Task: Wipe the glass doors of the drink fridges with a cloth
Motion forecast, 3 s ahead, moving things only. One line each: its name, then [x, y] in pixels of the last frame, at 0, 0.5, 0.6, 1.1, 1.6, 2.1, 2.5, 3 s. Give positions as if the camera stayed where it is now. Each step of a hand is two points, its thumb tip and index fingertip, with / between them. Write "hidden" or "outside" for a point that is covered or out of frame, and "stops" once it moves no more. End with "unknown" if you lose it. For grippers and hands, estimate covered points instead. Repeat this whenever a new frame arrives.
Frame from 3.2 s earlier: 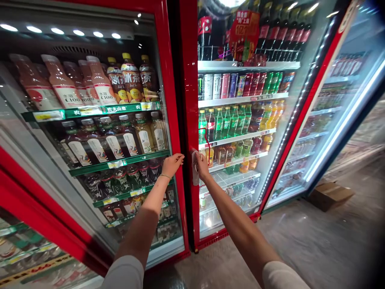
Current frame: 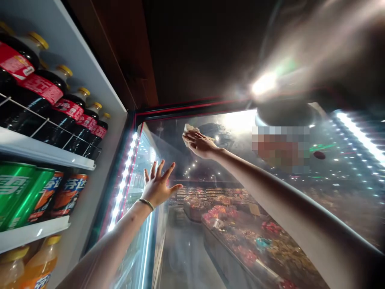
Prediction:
red-framed glass fridge door: [238, 213] [217, 208] [214, 207] [203, 205] [213, 212] [216, 211] [216, 210] [225, 215]
white wiping cloth: [190, 132] [176, 122] [166, 125] [152, 122] [159, 129] [186, 119] [200, 117] [197, 119]
left hand: [179, 185]/[173, 164] [172, 187]/[167, 165] [167, 187]/[161, 165] [155, 190]/[154, 165] [155, 189]/[153, 165] [169, 181]/[165, 161] [186, 182]/[182, 162] [201, 180]/[195, 162]
right hand: [191, 138]/[187, 130] [165, 133]/[164, 125] [160, 133]/[158, 126] [144, 134]/[143, 125] [157, 137]/[155, 128] [178, 130]/[178, 120] [191, 127]/[191, 117] [194, 129]/[190, 120]

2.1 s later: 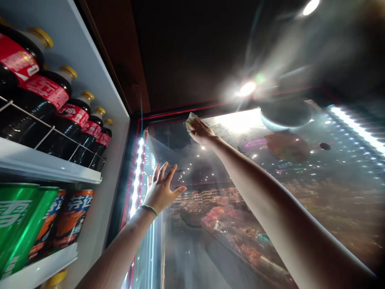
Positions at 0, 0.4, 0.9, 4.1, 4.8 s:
red-framed glass fridge door: [241, 213] [241, 212] [251, 216] [248, 216] [243, 219]
white wiping cloth: [193, 121] [207, 118] [205, 121] [262, 139] [253, 134]
left hand: [184, 187]/[177, 166] [202, 186]/[196, 165] [219, 182]/[209, 163] [227, 180]/[218, 166] [225, 183]/[217, 168]
right hand: [186, 132]/[184, 123] [199, 128]/[197, 119] [203, 131]/[197, 122] [268, 148]/[259, 136] [249, 142]/[244, 130]

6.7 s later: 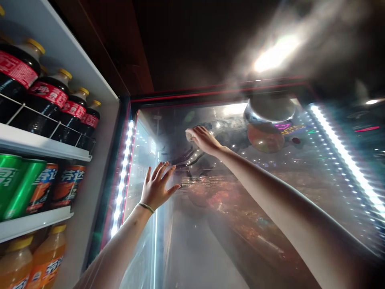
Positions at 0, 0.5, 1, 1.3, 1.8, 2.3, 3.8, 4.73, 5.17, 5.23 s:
red-framed glass fridge door: [226, 205] [227, 205] [225, 206] [218, 205] [211, 199] [217, 205] [233, 214] [236, 219] [234, 215] [232, 214]
white wiping cloth: [191, 134] [190, 130] [178, 132] [157, 133] [142, 127] [149, 132] [188, 139] [225, 138] [240, 138] [233, 140]
left hand: [177, 185]/[174, 167] [170, 187]/[165, 169] [166, 193]/[161, 173] [161, 195]/[158, 174] [157, 197]/[155, 175] [157, 196]/[155, 175] [160, 190]/[158, 172] [208, 189]/[207, 172] [225, 185]/[223, 171] [226, 184]/[224, 170]
right hand: [194, 136]/[185, 133] [189, 132]/[186, 133] [179, 133]/[175, 132] [160, 132]/[158, 134] [142, 128]/[139, 131] [147, 138]/[142, 139] [189, 147]/[182, 148] [225, 144]/[216, 142] [241, 143]/[231, 140] [241, 144]/[230, 140]

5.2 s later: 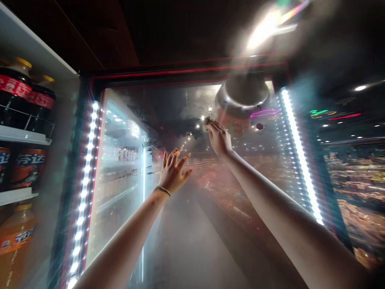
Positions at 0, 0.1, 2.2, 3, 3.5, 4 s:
red-framed glass fridge door: [192, 193] [191, 192] [191, 189] [193, 192] [189, 187] [186, 186]
white wiping cloth: [209, 123] [202, 125] hidden [268, 144] [258, 135] [274, 134]
left hand: [190, 168]/[190, 155] [191, 167]/[190, 154] [204, 163]/[208, 150] stops

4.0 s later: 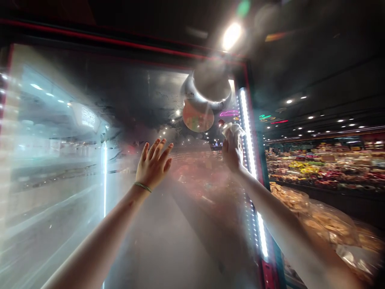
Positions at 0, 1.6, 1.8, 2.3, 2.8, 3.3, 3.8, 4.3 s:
red-framed glass fridge door: [144, 185] [144, 184] [147, 185] [150, 182] [155, 182] [157, 183] stops
white wiping cloth: [233, 131] [226, 132] [206, 138] [211, 136] [203, 140] [198, 145] [202, 133] [198, 119]
right hand: [219, 140]/[222, 127] [222, 138]/[220, 128] [213, 143]/[206, 136] [212, 141]/[206, 138] [211, 143]/[203, 142] [203, 145]/[198, 147] [204, 135]/[198, 136] [199, 124]/[194, 124]

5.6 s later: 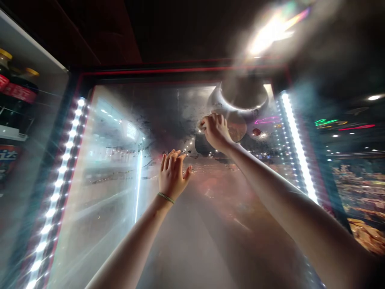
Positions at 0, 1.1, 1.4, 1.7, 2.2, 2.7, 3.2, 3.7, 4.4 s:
red-framed glass fridge door: [183, 193] [182, 192] [180, 191] [177, 192] [168, 193] [175, 194] [184, 197] [184, 197] [175, 192]
white wiping cloth: [202, 125] [198, 141] [175, 145] [186, 129] [180, 144] [181, 155] [191, 158] [188, 145] [170, 150]
left hand: [189, 166]/[186, 156] [175, 171]/[175, 163] [174, 171]/[175, 165] [173, 172]/[174, 166] [170, 171]/[173, 166] [168, 172]/[171, 167] [167, 173]/[169, 167] [161, 176]/[165, 167] [146, 168]/[150, 160]
right hand: [207, 131]/[202, 129] [200, 142]/[195, 143] [183, 143]/[178, 143] [190, 132]/[185, 132] [187, 144]/[183, 144] [190, 153]/[184, 153] [194, 158]/[189, 158] [190, 146]/[186, 145] [176, 150]/[171, 153]

